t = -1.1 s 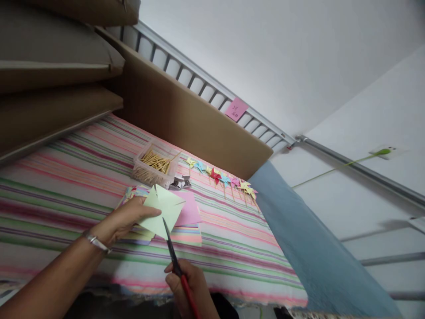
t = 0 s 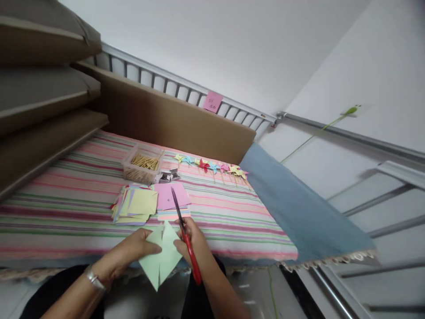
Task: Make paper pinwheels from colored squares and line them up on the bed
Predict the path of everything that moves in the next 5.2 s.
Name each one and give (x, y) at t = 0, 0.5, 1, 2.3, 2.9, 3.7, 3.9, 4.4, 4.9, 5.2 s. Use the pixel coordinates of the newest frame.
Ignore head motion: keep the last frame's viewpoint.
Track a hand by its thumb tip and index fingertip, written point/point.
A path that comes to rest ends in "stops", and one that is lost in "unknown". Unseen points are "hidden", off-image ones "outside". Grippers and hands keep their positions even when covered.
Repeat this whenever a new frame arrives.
light green paper square: (161, 253) (178, 251) (159, 283) (167, 287) outside (176, 285) (178, 291) (185, 305) (191, 302) (191, 301)
red-handled scissors: (185, 235) (211, 252) outside outside (240, 294) outside outside outside outside outside
left hand: (164, 248)/(166, 249) (185, 253)/(183, 237) (167, 288)/(165, 266) (172, 291)/(169, 273) outside (185, 297)/(179, 265) (182, 303)/(180, 269) (193, 317)/(190, 287) (198, 316)/(194, 284) (197, 314)/(195, 283)
right hand: (175, 241)/(176, 223) (197, 253)/(200, 234) outside outside (226, 312)/(217, 270) outside outside outside outside outside

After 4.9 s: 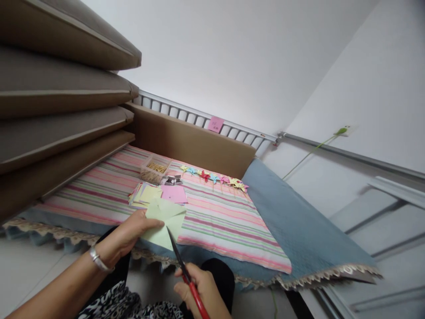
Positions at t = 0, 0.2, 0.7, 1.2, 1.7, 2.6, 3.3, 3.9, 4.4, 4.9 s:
light green paper square: (165, 222) (166, 221) (157, 220) (175, 252) (173, 228) (163, 223) (165, 224) (166, 224) (149, 201) (170, 172)
red-handled scissors: (188, 278) (188, 278) (195, 258) (201, 239) (201, 240) (187, 275) (188, 276) (190, 278) (200, 251) (191, 199)
left hand: (167, 223)/(169, 219) (167, 223)/(170, 218) (160, 222)/(162, 218) (175, 251)/(180, 246) (177, 229)/(181, 221) (165, 223)/(168, 219) (167, 226)/(171, 221) (168, 226)/(172, 220) (153, 202)/(153, 199) (171, 175)/(171, 172)

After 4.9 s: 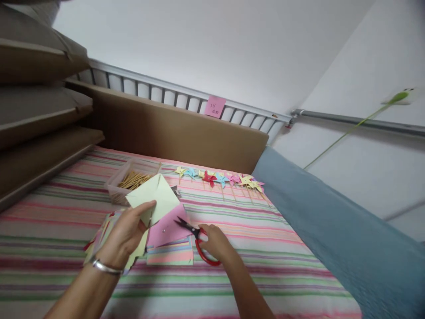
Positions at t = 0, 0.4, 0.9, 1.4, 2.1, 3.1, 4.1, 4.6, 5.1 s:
light green paper square: (153, 199) (164, 207) (168, 209) (167, 207) (163, 204) (159, 205) (165, 213) (166, 214) (167, 220)
red-handled scissors: (199, 237) (195, 217) stops
left hand: (156, 205)/(156, 197) (168, 207)/(166, 200) (156, 197)/(163, 195) (166, 205)/(167, 203) (164, 205)/(164, 201) (161, 204)/(160, 202) (170, 212)/(170, 209) (171, 217)/(170, 214) (168, 221)/(170, 217)
right hand: (202, 238)/(198, 225) (180, 201)/(174, 204) (180, 204)/(178, 206) (179, 202)/(177, 202) (178, 206)/(178, 205) (165, 218)/(161, 220) (170, 216)/(171, 220) (170, 218)/(171, 222) (171, 217)/(182, 199)

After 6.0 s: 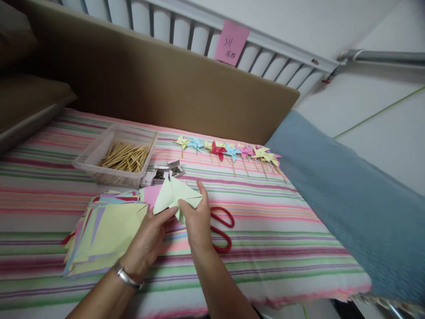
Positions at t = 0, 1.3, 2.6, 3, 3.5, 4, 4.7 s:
light green paper square: (176, 198) (151, 192) (164, 197) (165, 198) (165, 199) (173, 207) (179, 199)
left hand: (178, 205)/(176, 205) (155, 194)/(152, 190) (165, 201)/(159, 209) (167, 202)/(162, 210) (167, 204)/(159, 211) (175, 212)/(170, 213) (173, 203)/(169, 204)
right hand: (182, 199)/(198, 180) (175, 209)/(161, 194) (171, 204)/(172, 211) (172, 204)/(173, 210) (176, 202)/(180, 192) (175, 212)/(176, 196) (180, 200)/(189, 188)

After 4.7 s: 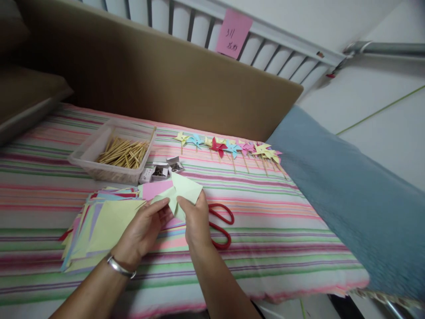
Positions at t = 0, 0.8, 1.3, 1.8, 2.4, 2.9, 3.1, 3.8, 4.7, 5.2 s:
light green paper square: (178, 196) (173, 197) (154, 189) (158, 192) (166, 195) (169, 194) (164, 195) (175, 210) (155, 197) (160, 202)
left hand: (171, 199)/(168, 201) (174, 200)/(172, 197) (153, 189)/(153, 181) (158, 194)/(156, 189) (168, 197)/(164, 202) (170, 199)/(162, 205) (165, 196)/(162, 198) (177, 209)/(168, 214) (153, 195)/(152, 191) (159, 202)/(153, 203)
right hand: (179, 197)/(187, 184) (172, 199)/(181, 186) (175, 200)/(173, 185) (164, 204)/(162, 206) (169, 199)/(171, 206) (170, 199)/(173, 208) (173, 197)/(177, 196) (176, 207)/(181, 182) (177, 201)/(169, 191) (166, 209)/(163, 213)

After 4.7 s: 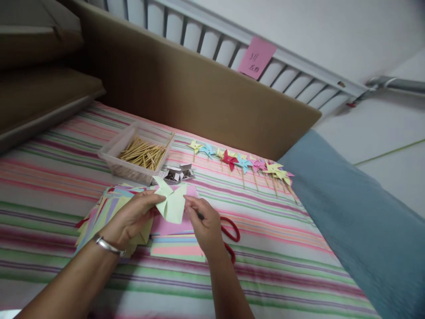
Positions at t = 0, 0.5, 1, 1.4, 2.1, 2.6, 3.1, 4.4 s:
light green paper square: (170, 200) (175, 205) (178, 207) (179, 209) (176, 204) (181, 206) (179, 205) hidden
left hand: (169, 198)/(168, 194) (173, 205)/(168, 205) (177, 210)/(177, 209) (179, 209)/(177, 210) (177, 204)/(177, 203) (183, 206)/(182, 203) (181, 205)/(177, 204) unknown
right hand: (190, 208)/(184, 196) (179, 214)/(176, 217) (180, 210)/(182, 215) (180, 208)/(183, 215) (191, 200)/(197, 190) (181, 208)/(179, 201) (182, 209)/(181, 204) (176, 213)/(172, 215)

